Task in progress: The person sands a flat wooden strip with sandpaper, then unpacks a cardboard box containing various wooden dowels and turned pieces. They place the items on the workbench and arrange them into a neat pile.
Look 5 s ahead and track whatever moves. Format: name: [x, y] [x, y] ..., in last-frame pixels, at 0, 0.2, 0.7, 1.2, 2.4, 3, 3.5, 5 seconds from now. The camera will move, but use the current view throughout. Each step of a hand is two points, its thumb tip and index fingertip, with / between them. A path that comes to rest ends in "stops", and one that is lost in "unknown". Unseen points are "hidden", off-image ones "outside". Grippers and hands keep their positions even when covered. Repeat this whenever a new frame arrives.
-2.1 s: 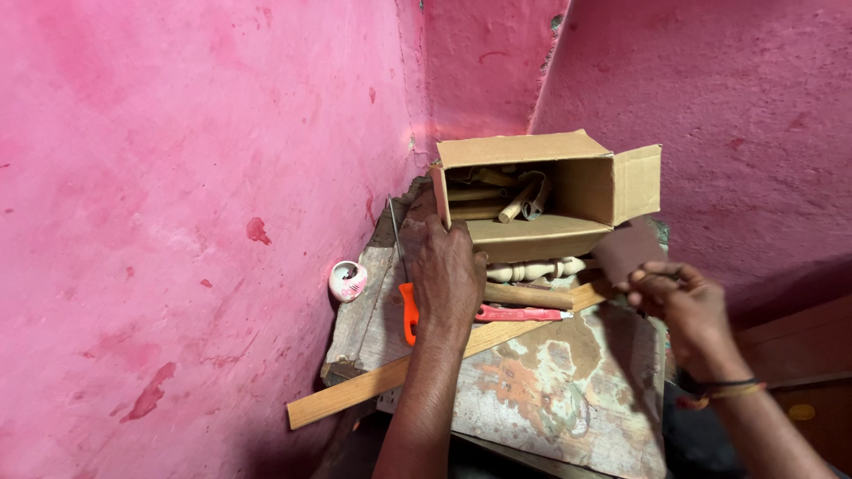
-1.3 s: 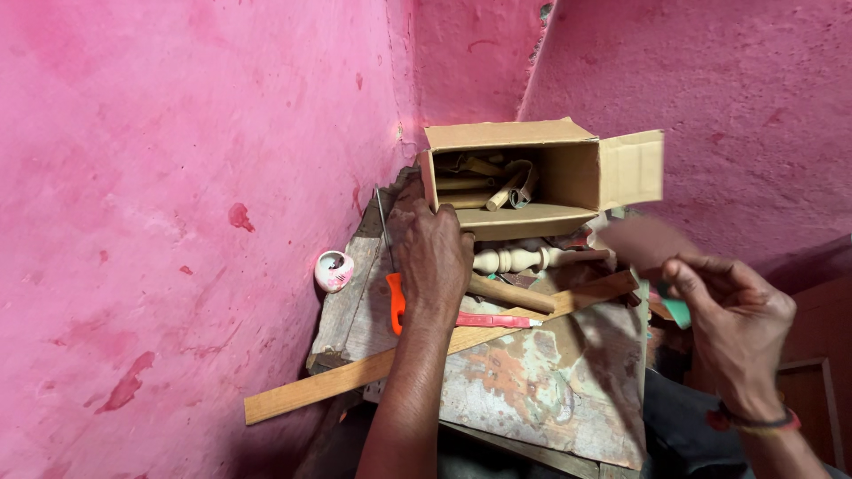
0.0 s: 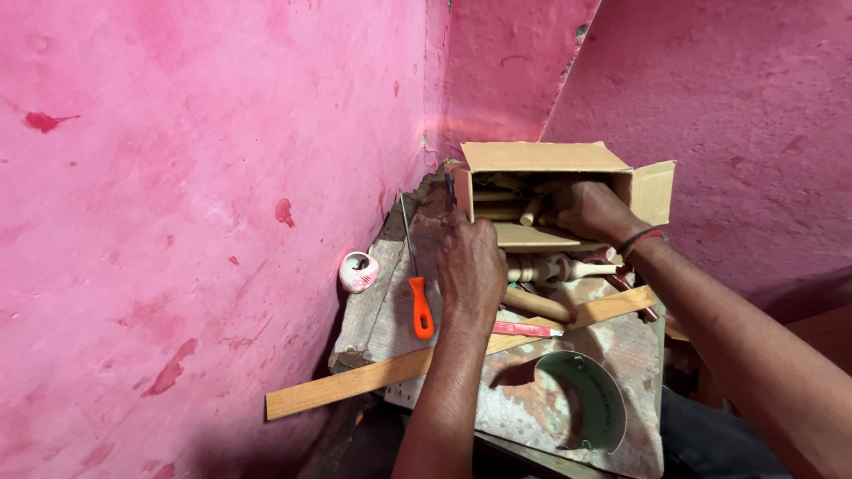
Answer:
open cardboard box: [549, 198] [550, 197] [557, 189] [559, 192] [559, 186] [560, 194] [561, 182] [560, 193]
crumpled brown sandpaper strip: [549, 206] [551, 201] [650, 248] [587, 281] stops
small folded brown sandpaper piece: hidden hidden hidden hidden [522, 195] [550, 210] [581, 226] hidden
left hand: [493, 246]/[484, 241] [498, 248]/[488, 241] [504, 242]/[491, 235] [505, 244]/[491, 235] [515, 249]/[502, 241] [505, 248]/[498, 242] [512, 241]/[495, 223] [520, 259]/[499, 245]
right hand: [545, 218]/[541, 194] [559, 212]/[551, 194] [692, 248]/[690, 232] [617, 303]/[602, 274] [528, 192]/[542, 206] [497, 201]/[513, 191] [590, 242]/[588, 223] [544, 221]/[553, 219]

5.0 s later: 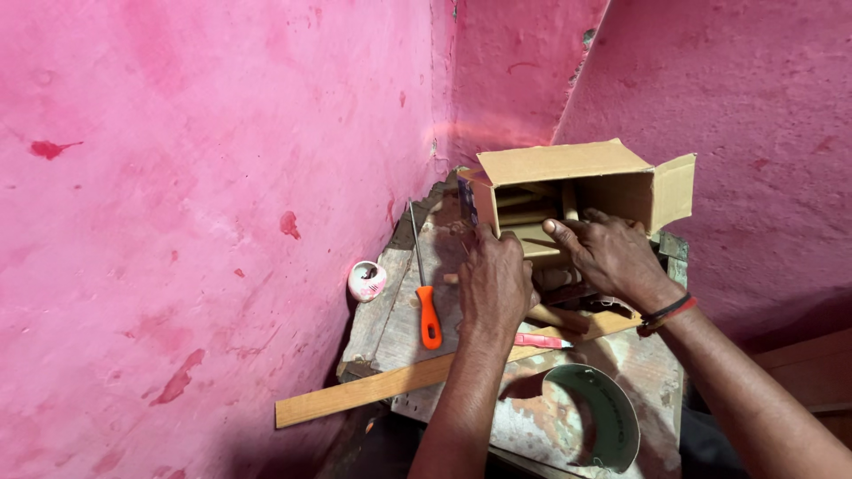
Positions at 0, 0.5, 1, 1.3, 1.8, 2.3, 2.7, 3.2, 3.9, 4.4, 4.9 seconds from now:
single wooden dowel: [570, 204] [589, 217] [615, 218] [607, 230] [718, 188] [806, 185] [738, 184] [710, 193] [625, 228] [556, 218] [543, 217]
left hand: [530, 267]/[508, 254] [528, 263]/[508, 255] [530, 262]/[509, 243] stops
right hand: [554, 228]/[564, 226] [592, 239]/[605, 220] [653, 250]/[658, 251] [658, 242]/[648, 243] [716, 236]/[693, 226] [746, 240]/[730, 223] [734, 231]/[714, 226] [710, 243]/[716, 228] [668, 242]/[666, 235] [626, 242]/[630, 209] [574, 235]/[561, 213]

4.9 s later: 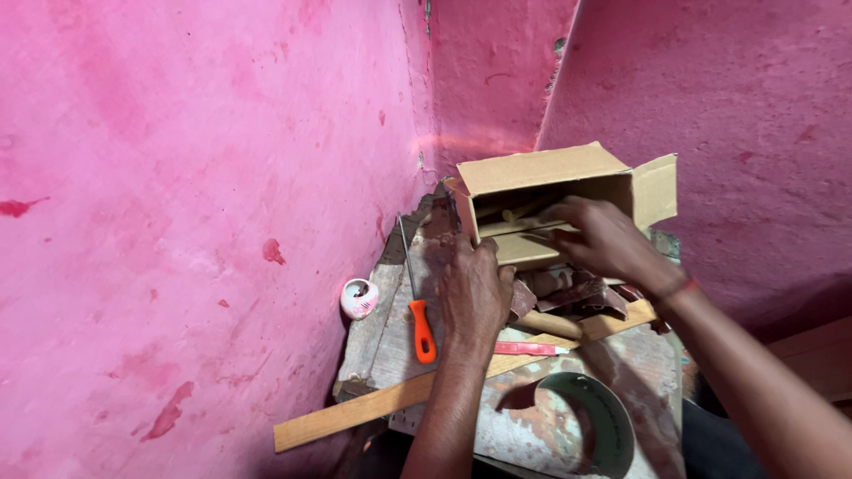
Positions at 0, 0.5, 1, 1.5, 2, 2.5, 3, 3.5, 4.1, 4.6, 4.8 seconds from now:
open cardboard box: [550, 206] [551, 198] [556, 193] [562, 198] [579, 219] stops
large bunch of wooden dowels: [513, 212] [499, 218] [518, 214] [527, 221] [543, 229] [748, 185] [740, 285] [712, 285] stops
left hand: [511, 272]/[493, 251] [508, 264]/[492, 250] [508, 263]/[492, 248] [508, 265]/[494, 252] [526, 291]/[505, 267] [533, 286]/[511, 264] [529, 284]/[507, 260] [530, 289]/[507, 265] [536, 281]/[513, 247] [552, 273]/[510, 227] [533, 244]/[503, 208]
right hand: [558, 240]/[544, 219] [503, 239]/[506, 222] [536, 227]/[529, 211] [531, 234]/[527, 221] [561, 256]/[553, 229] [701, 209]/[743, 155] [770, 261]/[737, 246] [726, 261]/[683, 250] [727, 260]/[680, 249] stops

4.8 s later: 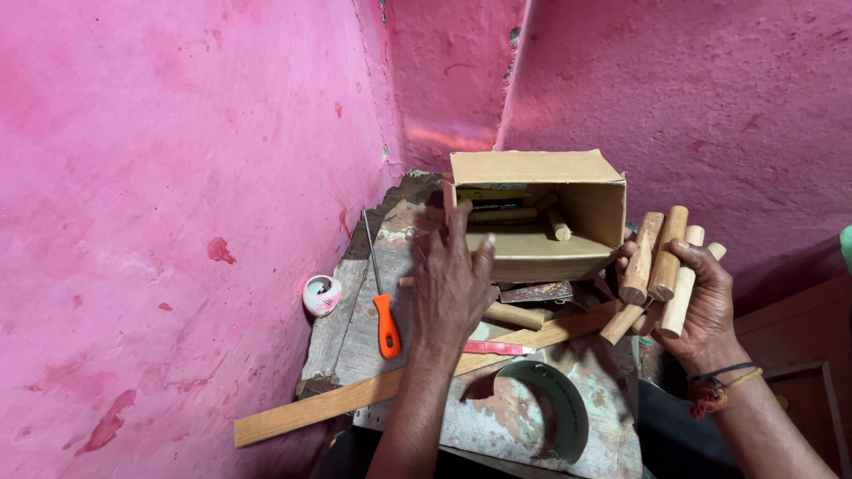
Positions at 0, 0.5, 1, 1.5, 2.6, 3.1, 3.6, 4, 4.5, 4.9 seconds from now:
open cardboard box: [538, 216] [533, 228] [520, 228] [511, 224] [444, 153] [430, 139] [438, 141] [438, 141] [438, 141] [447, 132]
large bunch of wooden dowels: [663, 270] [656, 269] [639, 267] [639, 259] [608, 269] [612, 274] [610, 277] [604, 276] [587, 283] [595, 286]
left hand: [492, 238]/[462, 202] [436, 211]/[413, 185] [456, 244]/[428, 232] [439, 232]/[437, 250] [427, 143]/[411, 153] [393, 135]/[384, 138] [432, 196]/[389, 197] [519, 260]/[510, 262] [554, 245]/[517, 237] [414, 117]/[336, 109]
right hand: [674, 246]/[632, 236] [667, 243]/[632, 232] [650, 242]/[609, 236] [647, 231]/[611, 218] [615, 243]/[577, 237] [619, 248]/[582, 239] [613, 250]/[587, 241] [605, 254]/[582, 242] [589, 254]/[571, 246] [593, 255]/[571, 251]

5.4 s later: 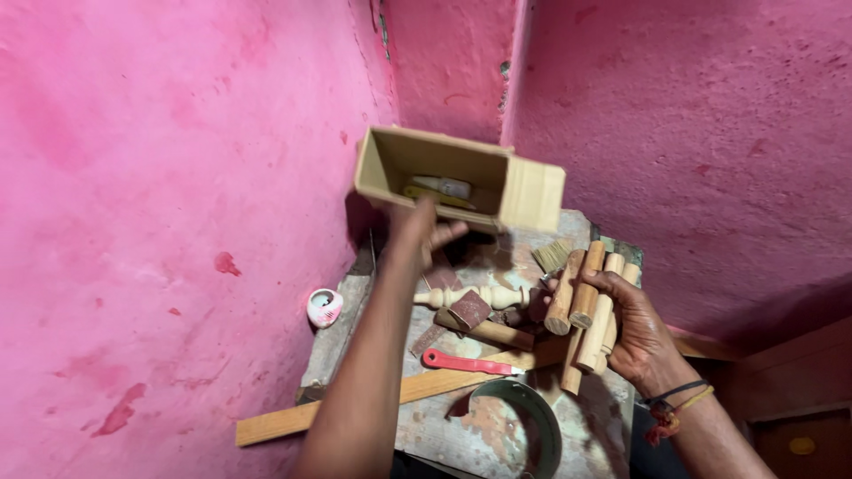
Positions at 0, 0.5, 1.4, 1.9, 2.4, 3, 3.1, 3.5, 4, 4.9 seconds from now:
open cardboard box: [446, 181] [455, 221] [500, 241] [508, 243] [501, 243] [506, 242] [507, 244] [503, 245] [501, 247] [507, 241]
small bunch of wooden dowels: [434, 237] [434, 237] [434, 237] hidden hidden [472, 261] [472, 261] [473, 266] [511, 261] [506, 215]
left hand: [433, 194]/[419, 184] [461, 259]/[428, 253] [523, 281]/[516, 289] [533, 270]/[530, 295] [537, 245]/[535, 237] [549, 249]/[544, 232] [549, 248]/[544, 228] [544, 248]/[541, 238] [525, 270]/[521, 241] [474, 252]/[481, 223]

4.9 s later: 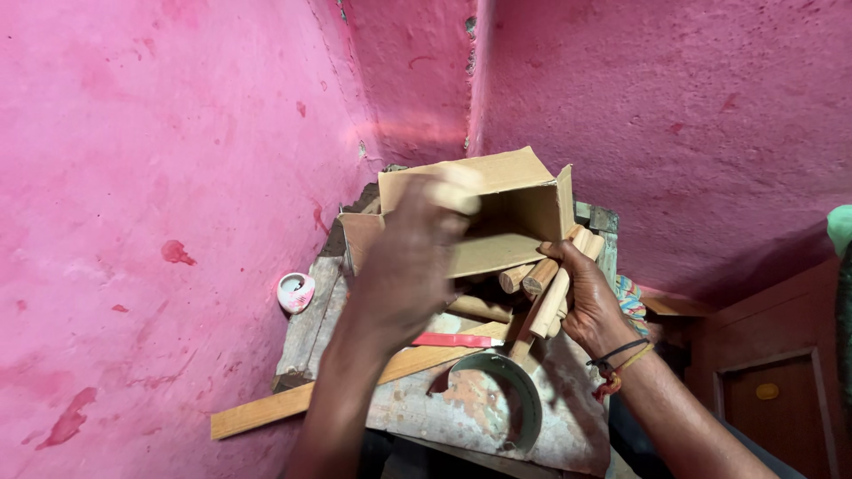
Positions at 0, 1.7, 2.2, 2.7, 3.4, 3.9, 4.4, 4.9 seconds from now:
open cardboard box: [479, 216] outside outside outside outside hidden hidden hidden
large bunch of wooden dowels: [550, 281] [573, 278] [587, 284] [579, 270] [555, 239] [575, 237] [517, 262] [532, 265]
small bunch of wooden dowels: [453, 193] hidden hidden outside [504, 262] [417, 251] [457, 275] [450, 278]
left hand: [437, 231]/[443, 200] outside unknown
right hand: [548, 246]/[543, 245] [579, 231]/[575, 237] [590, 234]/[581, 238] [585, 224]/[582, 233] [564, 203]/[552, 211] [558, 219]/[547, 208] [502, 258]/[501, 247] [510, 243]/[503, 242]

